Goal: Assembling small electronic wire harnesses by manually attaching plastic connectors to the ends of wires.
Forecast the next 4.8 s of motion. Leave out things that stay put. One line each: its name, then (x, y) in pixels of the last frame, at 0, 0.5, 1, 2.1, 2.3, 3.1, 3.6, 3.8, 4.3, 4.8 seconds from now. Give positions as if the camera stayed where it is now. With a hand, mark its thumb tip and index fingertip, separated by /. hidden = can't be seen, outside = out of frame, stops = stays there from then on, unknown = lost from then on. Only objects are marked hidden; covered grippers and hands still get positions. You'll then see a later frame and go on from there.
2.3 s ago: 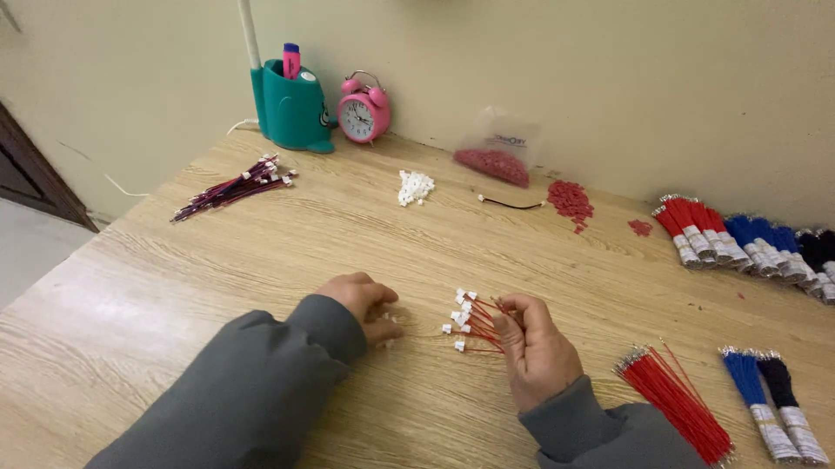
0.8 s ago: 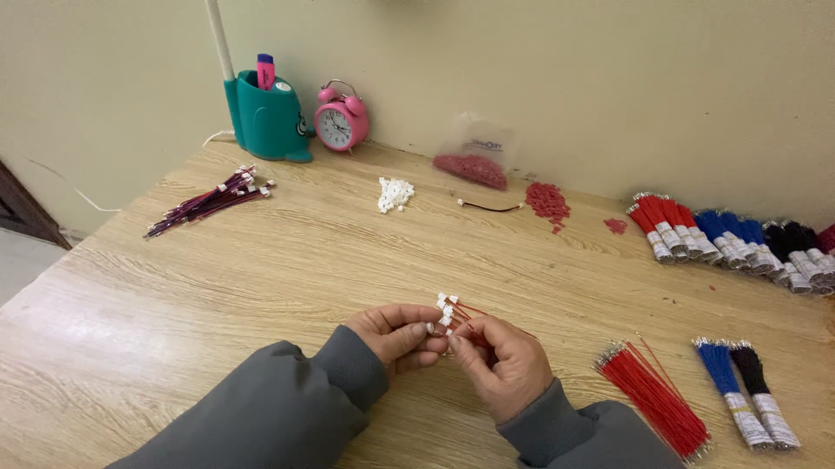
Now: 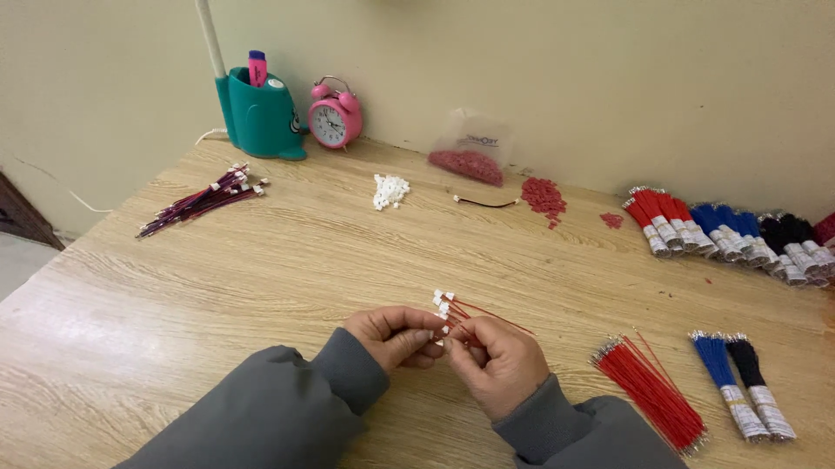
small bunch of red wires: (468, 339) (467, 324) (479, 310) (460, 340) (461, 338) (462, 340) (466, 337) (467, 337) (467, 339) (469, 343)
white plastic connector: hidden hidden (366, 340) (430, 332) (431, 331) (432, 333) (427, 329) (426, 327) (430, 333) (436, 334)
left hand: (428, 334)/(438, 326) (402, 315)/(412, 292) (374, 364)/(381, 331) (426, 334)/(429, 339) (427, 331)/(428, 336) (429, 332)/(427, 344) (426, 336)/(434, 317) (425, 339)/(431, 314) (426, 342)/(433, 325) (427, 340)/(434, 329)
right hand: (454, 344)/(454, 346) (457, 327)/(452, 322) (482, 315)/(480, 297) (440, 350)/(441, 342) (444, 345)/(443, 341) (443, 342)/(437, 333) (451, 336)/(450, 341) (451, 337)/(454, 345) stops

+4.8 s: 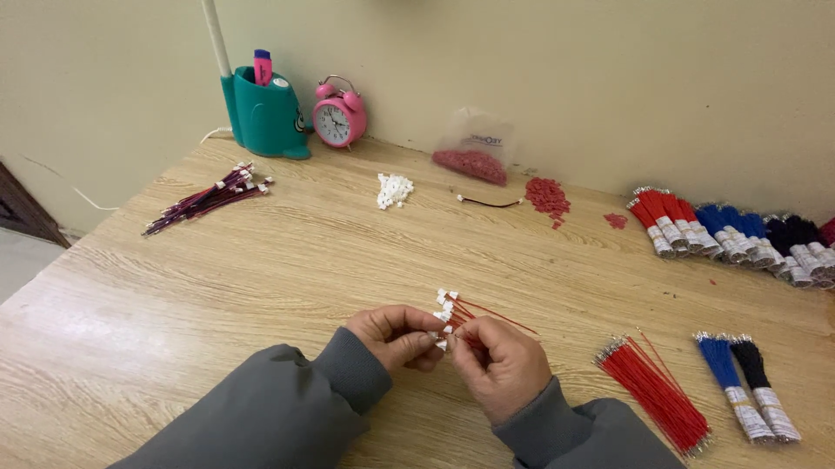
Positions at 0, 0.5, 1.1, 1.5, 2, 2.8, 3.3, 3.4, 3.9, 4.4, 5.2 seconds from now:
small bunch of red wires: (472, 343) (466, 342) (475, 310) (473, 329) (466, 335) (470, 335) stops
white plastic connector: hidden hidden (379, 318) (403, 323) (440, 329) (444, 329) (440, 328) stops
left hand: (430, 339)/(438, 328) (435, 340)/(441, 330) (380, 323)/(378, 303) (385, 318)/(387, 316) (435, 330)/(440, 328) (436, 331)/(442, 329) (434, 328)/(438, 329) (434, 328)/(437, 328) (429, 330)/(432, 315) (426, 325)/(427, 314) (427, 324)/(433, 318)
right hand: (455, 339)/(459, 347) (448, 342)/(454, 350) (480, 318)/(474, 300) (460, 332)/(458, 333) (450, 341)/(448, 338) (456, 334)/(455, 338) (450, 339)/(455, 330) (453, 335)/(456, 334) (457, 335)/(461, 344) stops

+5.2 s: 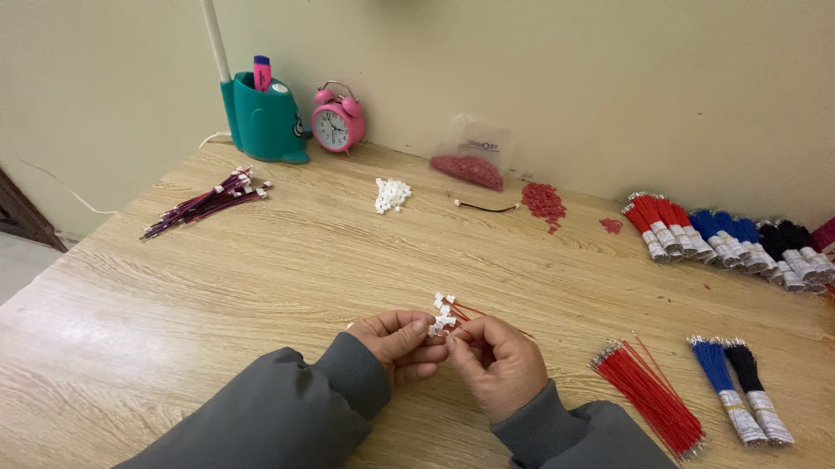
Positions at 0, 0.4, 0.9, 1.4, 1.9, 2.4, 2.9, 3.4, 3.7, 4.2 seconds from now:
small bunch of red wires: (468, 343) (468, 344) (464, 347) (470, 317) (466, 339) (469, 338) (464, 344) (463, 348) (462, 349) (461, 328)
white plastic connector: hidden hidden hidden (359, 330) (394, 329) (433, 329) (426, 334) (427, 340) (435, 345) (425, 334)
left hand: (424, 328)/(430, 321) (427, 327)/(431, 324) (429, 332)/(431, 330) (362, 343)/(368, 318) (361, 350)/(366, 341) (433, 332)/(425, 327) (429, 349)/(418, 332) (432, 355)/(423, 338) (436, 358)/(425, 347) (415, 322)/(417, 311)
right hand: (452, 341)/(454, 345) (455, 342)/(455, 345) (448, 349)/(446, 344) (476, 321)/(464, 305) (450, 341)/(447, 337) (453, 338)/(449, 327) (450, 341)/(447, 342) (449, 343)/(449, 349) (445, 346)/(446, 346) (459, 332)/(456, 320)

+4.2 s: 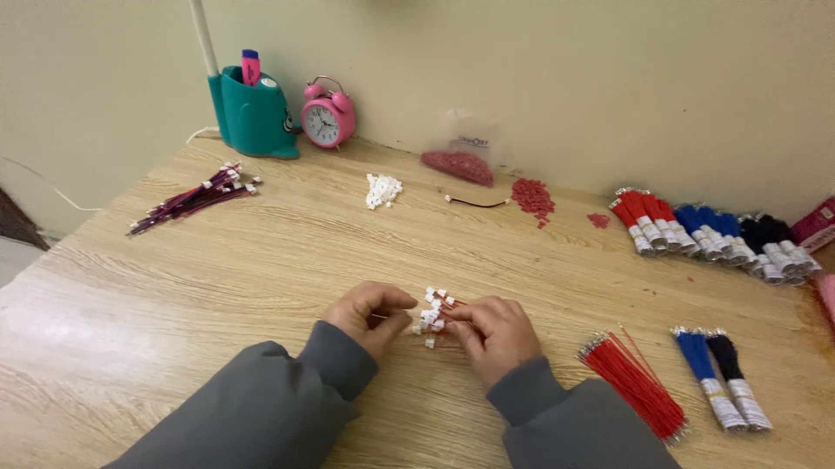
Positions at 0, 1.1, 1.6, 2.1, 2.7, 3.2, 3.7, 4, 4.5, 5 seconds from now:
small bunch of red wires: hidden hidden (622, 365) (654, 331) (644, 334) (471, 346) (456, 334) (460, 332) (467, 331) (471, 329)
white plastic connector: hidden hidden hidden hidden hidden hidden (355, 326) (393, 321) (441, 323) (436, 328)
left hand: (408, 316)/(409, 305) outside/(575, 423) outside/(633, 380) outside/(643, 371) (631, 425)/(623, 336) (429, 353)/(428, 302) (360, 326)/(361, 317) (392, 325)/(391, 321) (440, 326)/(441, 329) (432, 330)/(438, 319)
right hand: (451, 326)/(448, 314) (629, 360)/(649, 361) (620, 365)/(619, 375) (659, 339)/(663, 351) (654, 345)/(640, 342) (471, 354)/(462, 351) (444, 342)/(448, 344) (446, 339)/(449, 342) (451, 335)/(456, 341) (453, 333)/(457, 334)

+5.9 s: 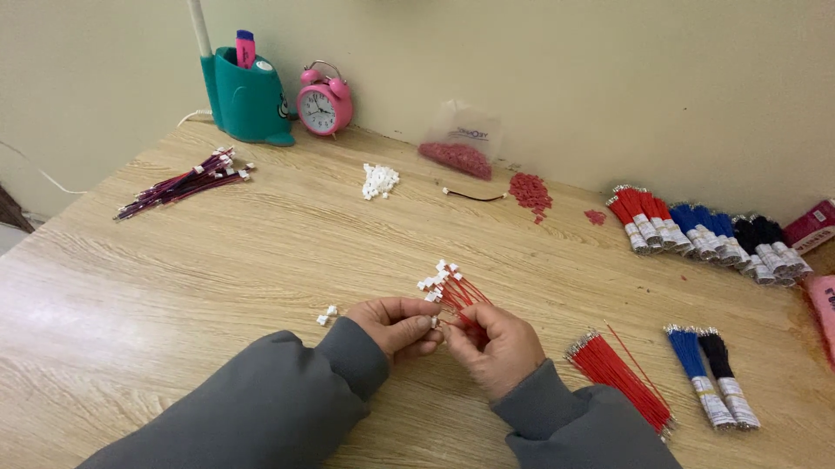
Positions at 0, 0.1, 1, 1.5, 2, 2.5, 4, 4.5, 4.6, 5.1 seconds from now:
small bunch of red wires: (470, 328) (468, 329) (467, 300) (462, 316) (461, 325) (463, 326) (469, 305) (456, 323) (457, 322) (462, 327)
white plastic connector: hidden hidden hidden hidden hidden hidden (326, 310) (372, 303) (381, 302) (434, 316)
left hand: (428, 323)/(435, 310) (428, 320)/(434, 310) (342, 311)/(339, 306) (413, 305)/(417, 295) (415, 315)/(425, 300) (417, 320)/(425, 303) (307, 305)/(317, 278) (341, 304)/(341, 298) (381, 306)/(379, 302) (431, 317)/(435, 318)
right hand: (448, 332)/(455, 335) (446, 328)/(453, 333) (471, 302)/(465, 294) (451, 322)/(445, 313) (445, 329)/(445, 324) (447, 326)/(445, 330) (465, 310)/(460, 304) (443, 328)/(450, 332) (439, 330)/(444, 334) (442, 329)/(444, 329)

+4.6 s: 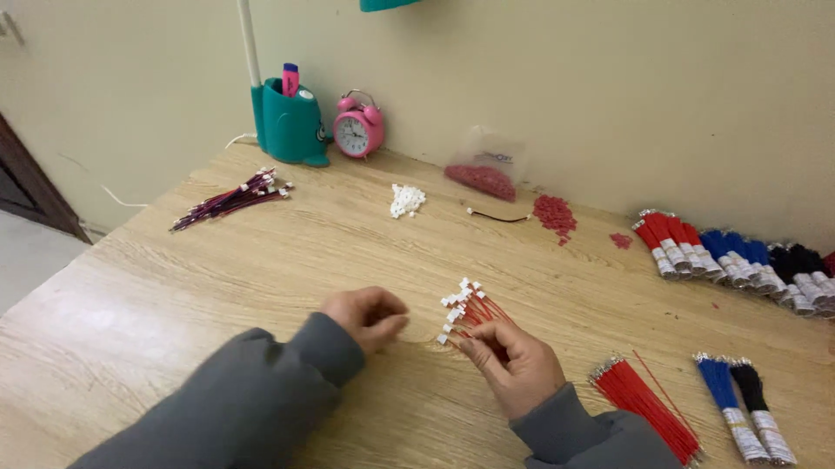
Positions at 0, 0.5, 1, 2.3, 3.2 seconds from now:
small bunch of red wires: (479, 339) (483, 344) (485, 339) (491, 343) (553, 308)
white plastic connector: (406, 317) (457, 332) (457, 331) (455, 332) (444, 338)
left hand: (405, 320)/(403, 317) (453, 333)/(457, 334) (453, 334)/(458, 333) (446, 335)/(455, 321) (446, 325)/(448, 317)
right hand: (461, 346)/(466, 349) (464, 345)/(465, 345) (473, 337)/(471, 337) (473, 343)/(477, 355) (539, 307)/(521, 300)

